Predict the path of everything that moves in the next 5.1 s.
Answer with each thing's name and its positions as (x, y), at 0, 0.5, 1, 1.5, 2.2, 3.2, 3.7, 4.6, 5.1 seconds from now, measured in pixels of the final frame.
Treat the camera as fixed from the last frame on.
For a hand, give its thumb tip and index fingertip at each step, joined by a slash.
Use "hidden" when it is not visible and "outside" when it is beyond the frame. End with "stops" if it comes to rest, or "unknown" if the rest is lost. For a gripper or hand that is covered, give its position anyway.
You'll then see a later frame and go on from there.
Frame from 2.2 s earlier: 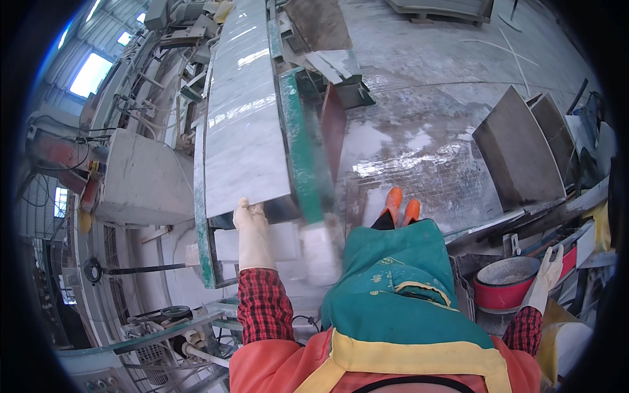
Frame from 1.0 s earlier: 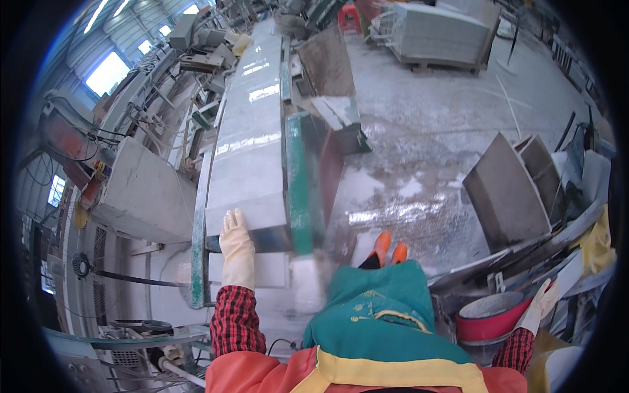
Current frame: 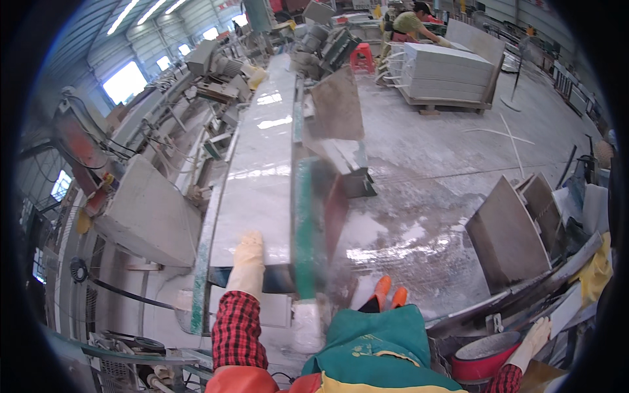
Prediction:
white marble tile: (252, 251) (255, 244) (257, 242) (257, 240) (258, 239) (254, 233) stops
white marble tile: (564, 310) (564, 310) (564, 310) (564, 310) (564, 310) (561, 324) (554, 324) (390, 232) (258, 254)
left hand: (258, 260)/(259, 232) (260, 251)/(264, 230) (260, 251)/(262, 225) (259, 246)/(262, 225) (262, 252)/(261, 223) (324, 241)/(330, 230) (331, 249)/(333, 238) (358, 238)/(366, 233) (245, 263)/(244, 260)

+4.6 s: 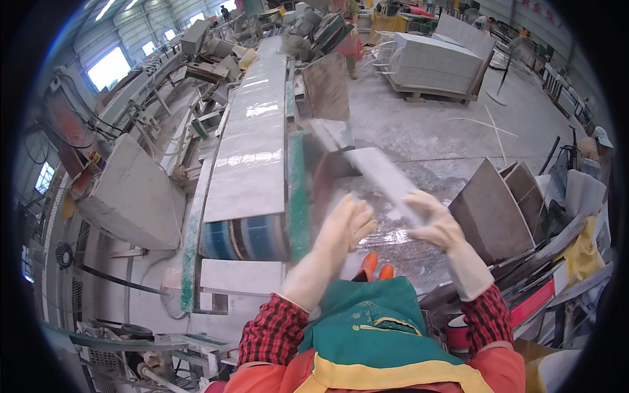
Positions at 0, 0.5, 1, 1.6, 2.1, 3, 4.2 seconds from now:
white marble tile: (387, 184) (245, 228) (243, 233) (243, 231) (245, 227) (243, 226) (242, 219)
left hand: (350, 202)/(356, 199) (232, 237)/(231, 235) (235, 239)/(230, 238) (235, 234)/(235, 236) (238, 238)/(236, 214) (237, 232)/(244, 206) (247, 237)/(246, 203)
right hand: (412, 236)/(410, 200) (378, 218)/(377, 194) (500, 259)/(504, 249) (494, 261)/(500, 252) (512, 268)/(517, 261) (525, 291)/(537, 285) (525, 291)/(539, 286)

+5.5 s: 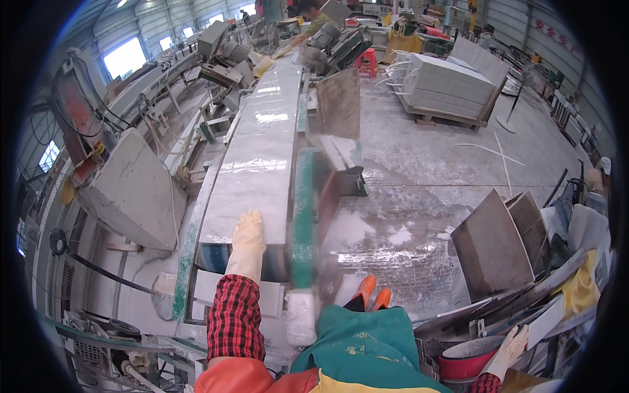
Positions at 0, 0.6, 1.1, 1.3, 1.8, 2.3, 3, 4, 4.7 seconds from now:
white marble tile: (544, 323) (544, 323) (544, 323) (544, 323) (544, 323) (544, 323) (542, 324) (546, 326) (329, 250)
left hand: (256, 238)/(255, 212) (316, 246)/(321, 231) (326, 243)/(327, 230) (322, 244)/(321, 232) (322, 243)/(323, 237) (324, 244)/(324, 237) (323, 243)/(323, 238) (326, 243)/(327, 233) (330, 247)/(335, 239)
right hand: (517, 330)/(528, 327) (524, 327)/(534, 327) (526, 332)/(535, 333) (524, 329)/(534, 329) (512, 330)/(525, 329) (509, 332)/(525, 327) (515, 338)/(524, 330) (549, 324)/(544, 323) (371, 289)/(358, 258)

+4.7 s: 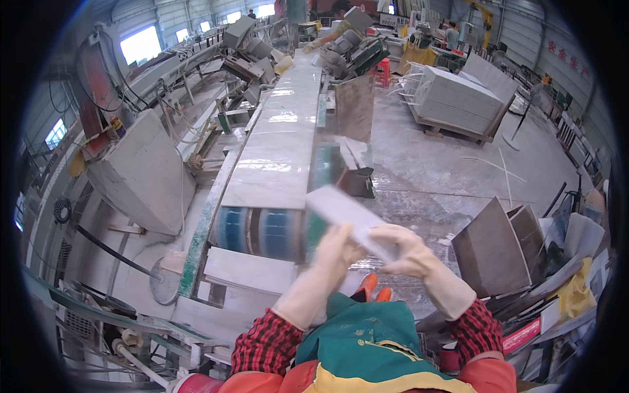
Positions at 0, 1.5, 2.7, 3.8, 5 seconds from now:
white marble tile: (352, 222) (258, 219) (263, 207) stops
left hand: (348, 226)/(352, 221) (250, 224)/(254, 231) (332, 231)/(333, 215) (316, 229)/(321, 215) (328, 231)/(332, 216)
right hand: (384, 267)/(374, 236) (484, 298)/(490, 288) (529, 327)/(535, 326) (529, 324)/(536, 324) (525, 330)/(532, 329)

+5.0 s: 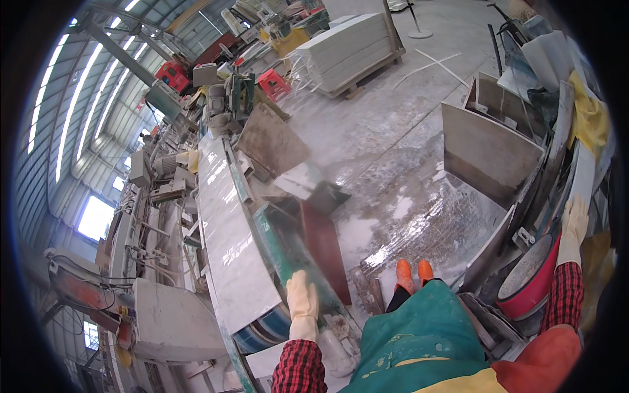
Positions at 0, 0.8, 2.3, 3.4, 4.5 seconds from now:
white marble tile: (582, 182) (582, 182) (582, 182) (579, 199) (258, 340)
left hand: (312, 286)/(305, 272) (311, 284)/(306, 274) (315, 283)/(308, 275) (310, 282)/(308, 280) (267, 334)/(263, 328)
right hand: (571, 203)/(579, 194) (570, 206)/(577, 200) (568, 209)/(574, 205) (566, 213)/(566, 211) (309, 329)/(282, 316)

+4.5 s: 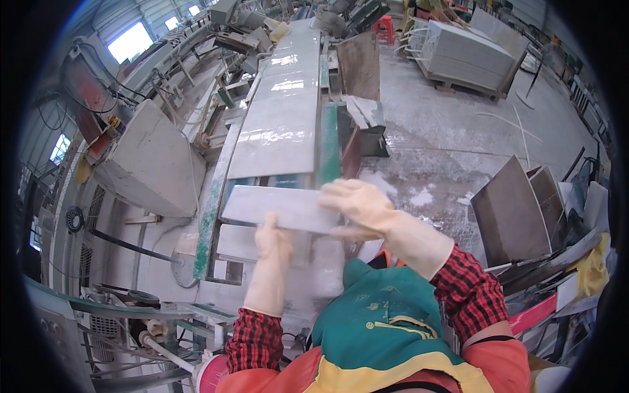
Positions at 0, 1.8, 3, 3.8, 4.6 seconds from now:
white marble tile: (282, 208) (270, 189) (275, 175) stops
left hand: (272, 213)/(268, 205) (261, 208)/(257, 206) (351, 201)/(351, 183) stops
right hand: (338, 229)/(323, 200) (534, 273)/(542, 265) (549, 301)/(555, 302) (546, 302)/(553, 302) (544, 302)/(550, 303)

